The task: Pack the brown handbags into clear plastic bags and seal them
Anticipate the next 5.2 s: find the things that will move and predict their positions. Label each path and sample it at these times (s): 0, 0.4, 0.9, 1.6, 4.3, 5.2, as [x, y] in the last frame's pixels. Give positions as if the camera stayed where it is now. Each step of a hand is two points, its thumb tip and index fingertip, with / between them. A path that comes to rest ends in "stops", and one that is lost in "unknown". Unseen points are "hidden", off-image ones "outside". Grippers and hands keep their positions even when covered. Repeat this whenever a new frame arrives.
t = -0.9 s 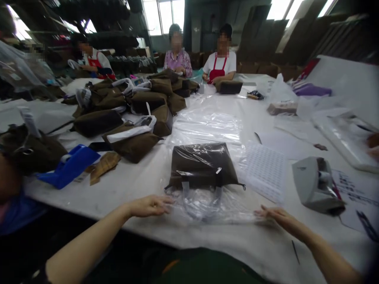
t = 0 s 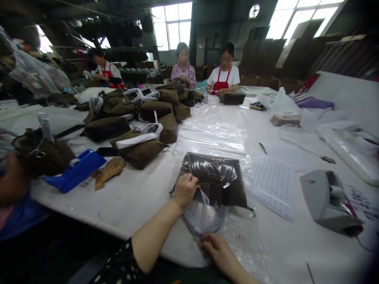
brown handbag in clear plastic bag: [212, 181] [217, 182] [210, 178] [210, 176] [213, 203] [199, 189]
left hand: [200, 185]/[197, 186] [205, 194]/[206, 187] [208, 191]/[206, 182] [206, 192]/[201, 182] [165, 240]/[167, 241] [203, 221]/[200, 208]
right hand: [205, 243]/[201, 244] [214, 261]/[206, 249] [363, 202]/[369, 201] [271, 198]/[278, 206] unknown

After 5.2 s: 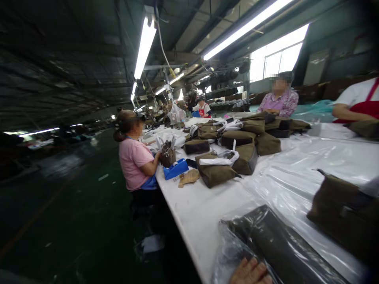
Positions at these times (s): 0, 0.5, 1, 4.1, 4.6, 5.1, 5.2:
brown handbag in clear plastic bag: [275, 251] [277, 259] [279, 269] hidden hidden hidden hidden
brown handbag with wrapped handles and tag: [349, 217] [349, 217] [349, 217] [349, 217] [335, 152] outside outside

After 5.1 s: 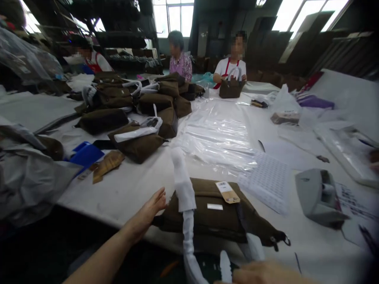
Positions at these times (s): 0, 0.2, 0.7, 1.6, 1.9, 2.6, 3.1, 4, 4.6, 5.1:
brown handbag with wrapped handles and tag: [213, 211] [215, 215] [209, 205] [210, 197] [213, 197] [216, 196] [215, 197] [215, 195] [215, 192] [218, 195]
left hand: [164, 193]/[166, 189] [176, 211]/[175, 197] [191, 212]/[186, 196] [216, 195]/[215, 179] [203, 189]/[202, 173] [209, 193]/[211, 177] [227, 183]/[236, 178] [234, 177]/[232, 180] [236, 171]/[235, 174] [221, 152]/[215, 150]
right hand: outside/[227, 277] [269, 232]/[258, 199] [234, 217]/[237, 200] [215, 195]/[214, 178] [239, 190]/[246, 177] [244, 188]/[248, 175] [238, 189]/[236, 178] [241, 189]/[239, 178] [241, 189]/[238, 178] [262, 204]/[264, 193]

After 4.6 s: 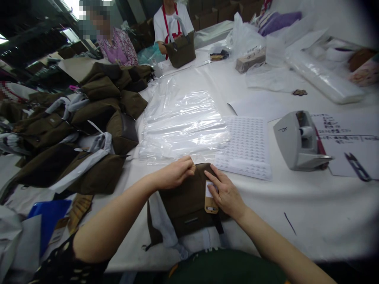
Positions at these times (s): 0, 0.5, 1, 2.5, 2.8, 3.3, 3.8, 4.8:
brown handbag with wrapped handles and tag: [185, 200] [175, 206] stops
brown handbag with wrapped handles: [181, 50] [181, 50] [181, 50] [181, 50] [181, 50] [181, 50] [181, 50] [146, 153]
left hand: [194, 171]/[193, 175] [152, 170]/[146, 170] [88, 203]/[88, 196] [169, 143]/[170, 142] [147, 140]/[144, 136] [74, 107]/[60, 77] [117, 163]/[122, 165] [87, 143]/[86, 143]
right hand: [209, 184]/[205, 172] [234, 194]/[234, 179] [221, 157]/[220, 144] [188, 151]/[184, 135] [169, 114]/[167, 117] [148, 92]/[173, 94] [183, 152]/[184, 153] [212, 156]/[219, 157]

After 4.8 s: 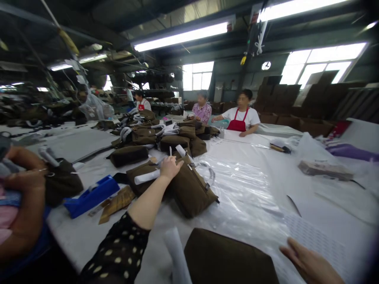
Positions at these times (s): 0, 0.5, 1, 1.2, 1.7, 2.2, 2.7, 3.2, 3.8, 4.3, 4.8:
brown handbag with wrapped handles and tag: [228, 260] [228, 260] [228, 260] [228, 260] [228, 260] [228, 260] [228, 260] [228, 260] [228, 260] outside outside
clear plastic bag: [237, 193] [237, 193] [229, 191] [231, 196] [234, 197] [230, 200] [228, 216] [231, 247] [238, 234] [232, 235] [235, 252]
brown handbag with wrapped handles: [192, 189] [184, 163] [153, 154] stops
left hand: [184, 164]/[180, 162] [161, 147]/[160, 150] [234, 213]/[234, 205] [242, 208]/[241, 210] [202, 190]/[204, 192] [184, 180]/[186, 177] [178, 220]/[181, 215] [184, 262]/[184, 253] [260, 261]/[257, 268] outside outside

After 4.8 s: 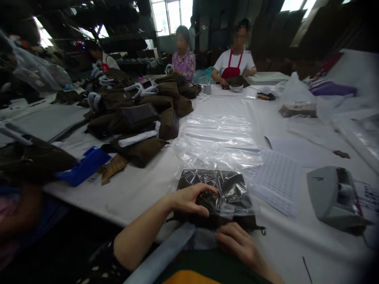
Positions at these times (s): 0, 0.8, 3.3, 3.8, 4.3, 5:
brown handbag with wrapped handles and tag: [213, 201] [210, 207] [222, 225] [221, 199] [213, 174] [234, 178]
clear plastic bag: [213, 177] [214, 162] [227, 183] [229, 178] [215, 188] [212, 196]
left hand: [207, 215]/[216, 195] [176, 168]/[179, 173] [135, 134]/[147, 118] [163, 141]/[168, 148] [174, 184]/[170, 193] [211, 168]/[207, 173]
right hand: [219, 240]/[211, 235] [192, 195]/[193, 180] unknown

